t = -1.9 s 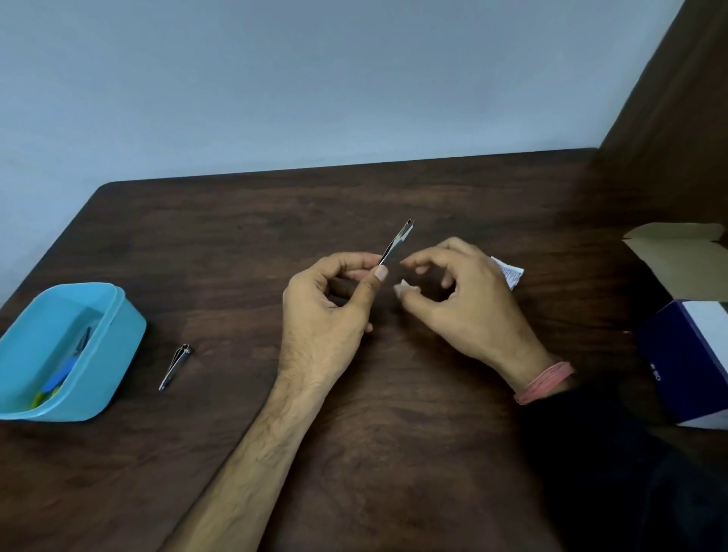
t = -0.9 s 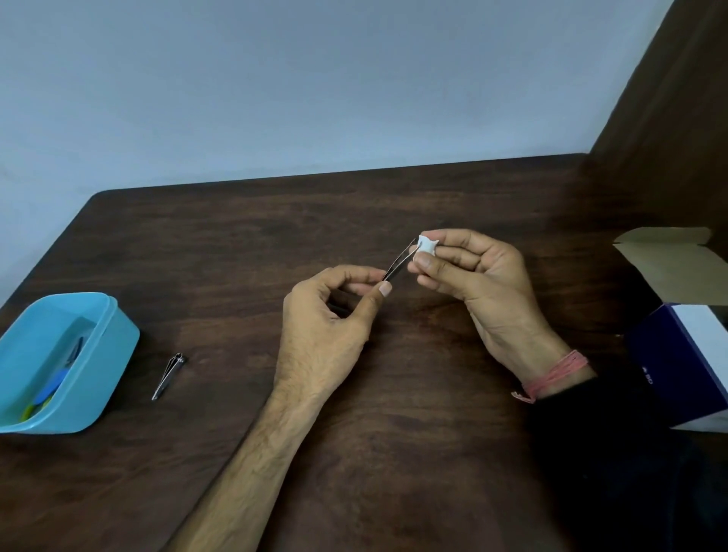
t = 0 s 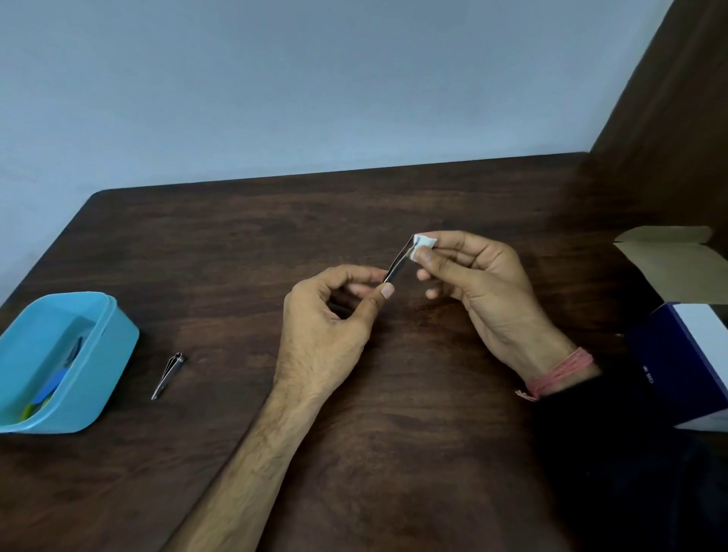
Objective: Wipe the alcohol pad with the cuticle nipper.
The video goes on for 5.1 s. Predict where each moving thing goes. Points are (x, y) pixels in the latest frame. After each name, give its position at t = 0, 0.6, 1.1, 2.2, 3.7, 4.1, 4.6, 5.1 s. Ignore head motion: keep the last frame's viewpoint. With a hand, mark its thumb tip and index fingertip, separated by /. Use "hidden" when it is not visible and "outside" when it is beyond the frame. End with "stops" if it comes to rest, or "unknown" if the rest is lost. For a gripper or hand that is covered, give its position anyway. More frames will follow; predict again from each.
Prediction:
small white alcohol pad: (422, 246) (423, 251) (414, 250) (423, 247) (414, 251) (411, 255) (412, 251) (399, 261)
right hand: (421, 257)/(418, 243) (446, 228)/(417, 242) (421, 265)/(404, 246) (417, 260)/(410, 258) (416, 262)/(412, 262) (411, 266)/(410, 266) (416, 264)/(424, 257) (406, 270)/(402, 267)

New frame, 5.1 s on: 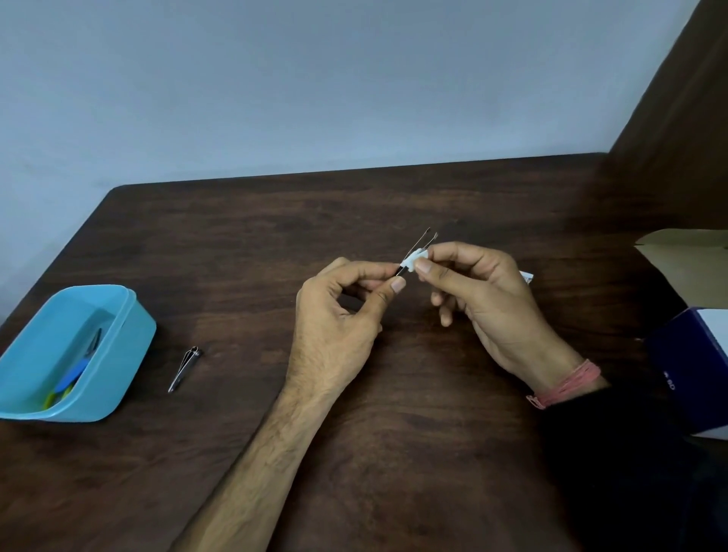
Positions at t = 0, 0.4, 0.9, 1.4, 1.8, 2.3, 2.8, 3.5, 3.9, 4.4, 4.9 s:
metal tweezers: (412, 257) (420, 256) (416, 255) (415, 255) (414, 254) (414, 256) (417, 259) (413, 266) (414, 272) (424, 268) (402, 259)
small white alcohol pad: (414, 259) (425, 252) (411, 261) (415, 256) (410, 263) (412, 262) (416, 260) (413, 271) (420, 264) (440, 247) (408, 266)
left hand: (394, 286)/(395, 273) (399, 291)/(404, 268) (396, 291)/(400, 279) (397, 288)/(404, 279) (396, 291)/(403, 281) (396, 292)/(402, 281) (401, 294)/(404, 287) (406, 292)/(414, 293) (408, 300)/(411, 301) (410, 293)/(414, 293) (415, 299)/(415, 286)
right hand: (421, 269)/(416, 266) (426, 258)/(423, 260) (416, 267)/(427, 267) (419, 266)/(430, 259) (416, 269)/(423, 271) (416, 267)/(426, 272) (426, 271)/(427, 260) (410, 280)/(412, 281) (418, 270)/(420, 271) (439, 253)/(438, 257) (414, 274)/(415, 265)

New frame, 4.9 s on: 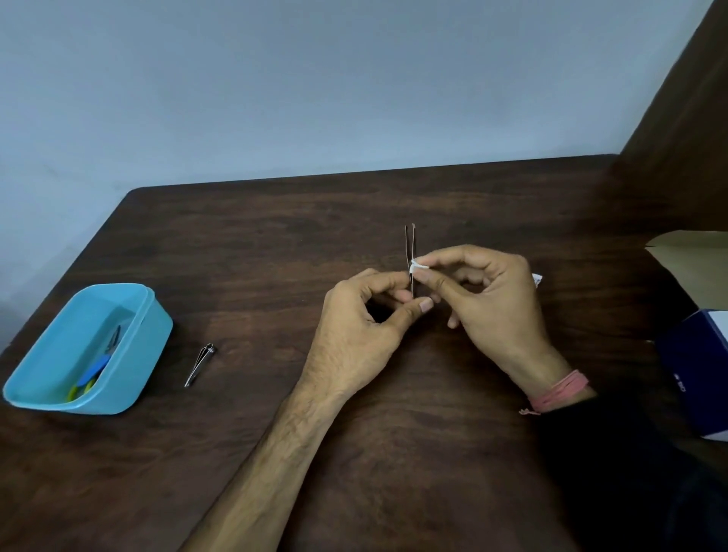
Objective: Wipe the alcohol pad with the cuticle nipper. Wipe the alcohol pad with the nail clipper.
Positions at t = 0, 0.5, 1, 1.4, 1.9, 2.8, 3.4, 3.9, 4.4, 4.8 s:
metal tweezers: (412, 259) (412, 259) (413, 255) (404, 246) (426, 261) (429, 260) (399, 246) (43, 364) (73, 351) (99, 346)
small white alcohol pad: (417, 266) (415, 271) (413, 276) (415, 269) (408, 278) (456, 243) (430, 259) (286, 308) (186, 354) (196, 354)
left hand: (424, 299)/(424, 285) (399, 288)/(420, 280) (406, 288)/(419, 274) (396, 278)/(403, 273) (404, 284)/(392, 255) (402, 281)/(361, 261) (383, 271)/(342, 265) (43, 392)/outside (61, 343)/(7, 355) (92, 347)/(35, 343)
right hand: (423, 274)/(425, 265) (421, 297)/(405, 292) (421, 277)/(419, 275) (422, 272)/(426, 267) (415, 281)/(415, 272) (458, 244)/(463, 245) (434, 261)/(438, 258) (290, 311)/(291, 309) (189, 353)/(193, 352) (201, 354)/(203, 352)

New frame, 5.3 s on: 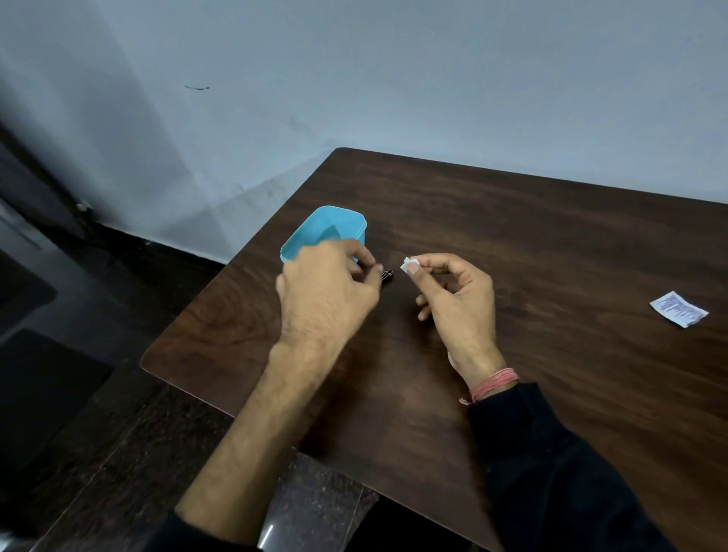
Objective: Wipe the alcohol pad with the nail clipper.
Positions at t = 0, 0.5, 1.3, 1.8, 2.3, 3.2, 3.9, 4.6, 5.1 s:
small white alcohol pad: (409, 264) (442, 280) (574, 259) (574, 261) (569, 262) (580, 259) (570, 262) (572, 266) (559, 272)
silver nail clipper: (384, 279) (391, 283) (555, 264) (554, 266) (554, 258) (562, 263) (561, 269) stops
left hand: (380, 260)/(366, 257) (394, 275)/(386, 272) (553, 271)/(546, 261) (557, 277)/(544, 271) (552, 262)/(555, 258) (552, 277)/(565, 263) (549, 280)/(560, 273) (547, 278)/(559, 276) (543, 278)/(561, 276)
right hand: (413, 265)/(413, 264) (446, 280)/(446, 280) (569, 264)/(573, 264) (568, 265)/(571, 268) (566, 268)/(574, 263) (579, 266)/(586, 260) (572, 265)/(579, 265) (571, 270)/(577, 271) (564, 272)/(570, 272)

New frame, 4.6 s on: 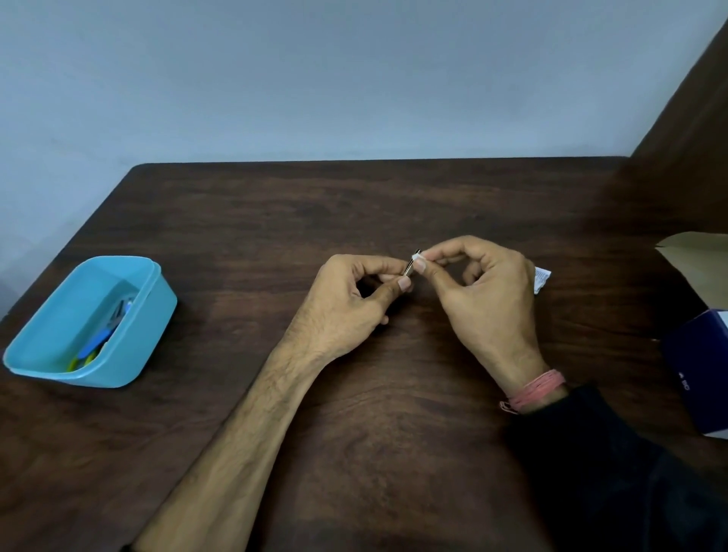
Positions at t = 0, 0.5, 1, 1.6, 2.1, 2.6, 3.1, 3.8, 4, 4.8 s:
small white alcohol pad: (419, 259) (408, 270) (407, 271) (414, 260) (414, 262) (415, 262) (411, 270) (432, 249) (431, 254) (423, 249)
silver nail clipper: (411, 267) (412, 263) (411, 263) (406, 269) (406, 270) (404, 268) (407, 268) (412, 253) (416, 269) (414, 265)
left hand: (400, 279)/(411, 273) (395, 280)/(412, 273) (397, 279)/(412, 273) (398, 280)/(414, 273) (400, 281)/(415, 274) (397, 273)/(411, 270) (395, 278)/(409, 273) (386, 266)/(401, 265) (399, 270)/(406, 257) (405, 274)/(417, 270)
right hand: (419, 264)/(424, 264) (413, 269)/(418, 268) (412, 268)/(419, 268) (417, 262)/(423, 260) (416, 264)/(422, 262) (420, 266)/(418, 249) (414, 275)/(412, 264) (434, 248)/(427, 240) (433, 252)/(421, 253) (428, 254)/(433, 244)

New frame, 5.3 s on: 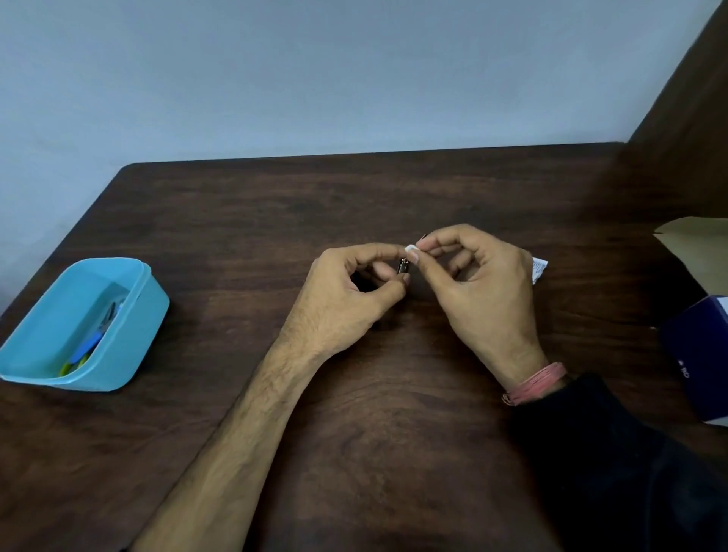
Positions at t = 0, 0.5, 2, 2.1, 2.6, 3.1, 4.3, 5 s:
small white alcohol pad: (412, 250) (405, 259) (411, 251) (409, 253) (401, 269) (389, 282) (391, 282) (400, 276)
left hand: (400, 278)/(409, 256) (398, 284)/(413, 263) (412, 283)/(410, 254) (416, 293)/(413, 255) (412, 303)/(402, 252) (409, 304)/(410, 250) (389, 291)/(402, 268) (390, 292)/(404, 269)
right hand: (417, 251)/(425, 252) (415, 262)/(419, 261) (420, 259)/(421, 253) (417, 261)/(418, 255) (411, 272)/(406, 268) (402, 284)/(397, 282) (404, 284)/(397, 281) (412, 277)/(407, 275)

